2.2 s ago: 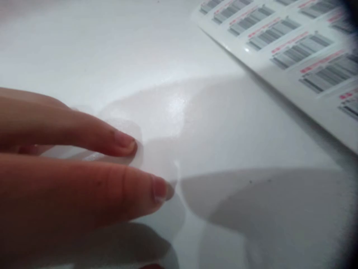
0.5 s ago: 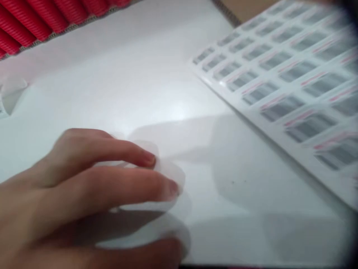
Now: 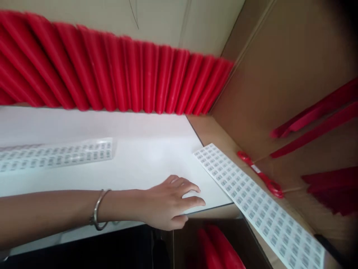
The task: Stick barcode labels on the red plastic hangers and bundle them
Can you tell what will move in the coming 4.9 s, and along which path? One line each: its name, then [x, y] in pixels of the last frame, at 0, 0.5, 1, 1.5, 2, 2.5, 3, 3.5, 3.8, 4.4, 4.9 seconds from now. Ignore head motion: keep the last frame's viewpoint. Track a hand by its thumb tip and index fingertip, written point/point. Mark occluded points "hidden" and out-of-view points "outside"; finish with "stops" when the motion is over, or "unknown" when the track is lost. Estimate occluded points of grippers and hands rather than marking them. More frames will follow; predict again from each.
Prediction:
stack of red plastic hangers: hidden hidden [111, 109] [68, 125] [69, 122] [76, 119] [77, 118] [70, 117] [58, 116] [61, 116] [49, 115]
banded bundle of red plastic hangers: hidden hidden [119, 123] [105, 115] stops
small bunch of red plastic hangers: hidden hidden hidden hidden hidden hidden hidden hidden hidden [69, 118] [76, 127]
thin rubber band: hidden hidden hidden [67, 127] [70, 116] [85, 104] [97, 128] [97, 128] hidden hidden hidden
left hand: [186, 216]/[204, 206] [50, 96]/[72, 94] [37, 100]/[55, 91] [56, 112]/[68, 100] [58, 120]/[60, 121] [62, 118]/[66, 118] [63, 117]/[69, 117] [57, 110]/[61, 115] [51, 110]/[53, 113] [52, 122]/[56, 120] [29, 113]/[39, 104]

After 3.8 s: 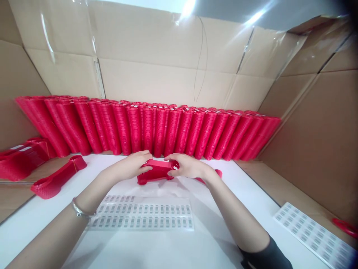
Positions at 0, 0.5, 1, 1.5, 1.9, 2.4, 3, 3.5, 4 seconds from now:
small bunch of red plastic hangers: hidden [166, 174] [171, 182] [171, 194] [170, 199] [169, 198] [169, 196] [169, 200] [166, 203]
partly used barcode label sheet: [140, 214] [140, 214] [140, 214] [157, 221] [162, 228] [165, 222] stops
left hand: [152, 166]/[150, 167] [151, 176]/[152, 174] [152, 174]/[154, 165] [163, 243]/[174, 242] [153, 212]/[156, 212] [168, 195]/[165, 205] [168, 193]/[165, 201] [164, 199]/[160, 199] [156, 185]/[157, 181]
right hand: [168, 176]/[162, 162] [176, 187]/[174, 182] [189, 196]/[179, 195] [184, 212]/[178, 210] [183, 216]/[179, 217] [184, 216]/[175, 213] [184, 216]/[173, 209] [182, 220]/[172, 215] [181, 219]/[167, 212]

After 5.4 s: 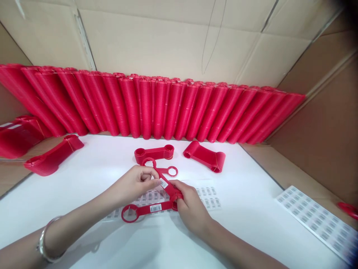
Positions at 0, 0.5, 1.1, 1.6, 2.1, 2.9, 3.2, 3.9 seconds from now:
small bunch of red plastic hangers: [162, 196] [162, 198] [162, 190] [159, 196] [159, 199] [158, 200] [158, 200] [159, 204]
partly used barcode label sheet: [161, 201] [161, 201] [161, 201] [162, 200] [171, 197] stops
left hand: [163, 180]/[159, 188] [162, 183]/[153, 185] [151, 168]/[153, 166] [144, 181]/[141, 190] [161, 179]/[157, 187] [162, 181]/[159, 188] [161, 180]/[158, 188] [162, 181]/[152, 178]
right hand: [179, 199]/[161, 188] [178, 202]/[164, 198] [181, 196]/[164, 183] [177, 201]/[162, 191] [177, 200]/[160, 190] [178, 203]/[159, 187] [179, 204]/[159, 188] [177, 206]/[158, 194]

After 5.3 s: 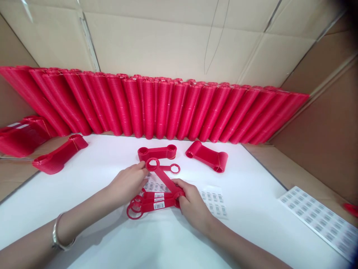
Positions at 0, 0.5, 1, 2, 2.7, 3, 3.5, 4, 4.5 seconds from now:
small bunch of red plastic hangers: [160, 196] [160, 197] [160, 202] [160, 201] [162, 192] [162, 189] [163, 188] [163, 192] [162, 193]
left hand: [146, 177]/[151, 176] [159, 179]/[153, 185] [166, 179]/[161, 187] [156, 169]/[156, 161] [147, 173]/[148, 175] [148, 170]/[146, 171] [143, 174]/[146, 170] [153, 180]/[151, 186] [150, 173]/[148, 187]
right hand: [180, 198]/[163, 184] [181, 198]/[164, 186] [181, 204]/[162, 191] [182, 205]/[161, 189] [181, 196]/[165, 181] [182, 193]/[167, 177] [184, 195]/[169, 176] [183, 197]/[167, 178] [181, 198]/[166, 180]

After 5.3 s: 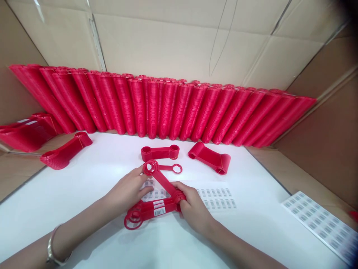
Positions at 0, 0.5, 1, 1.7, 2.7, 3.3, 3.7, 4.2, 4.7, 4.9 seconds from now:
small bunch of red plastic hangers: [161, 202] [160, 200] [159, 205] [159, 210] [159, 201] [159, 202] [156, 208] [155, 211] stops
left hand: [152, 187]/[155, 183] [156, 181]/[154, 188] [164, 181]/[160, 187] [164, 188]/[156, 185] [148, 179]/[149, 181] [147, 180]/[145, 187] [163, 183]/[156, 191] [162, 183]/[156, 192] [160, 185]/[156, 190] [164, 190]/[155, 186]
right hand: [179, 201]/[163, 191] [180, 202]/[163, 189] [180, 206]/[160, 190] [181, 212]/[159, 196] [180, 204]/[163, 186] [179, 203]/[162, 190] [178, 208]/[159, 197] [177, 210]/[158, 197] [177, 210]/[157, 197] [179, 212]/[159, 201]

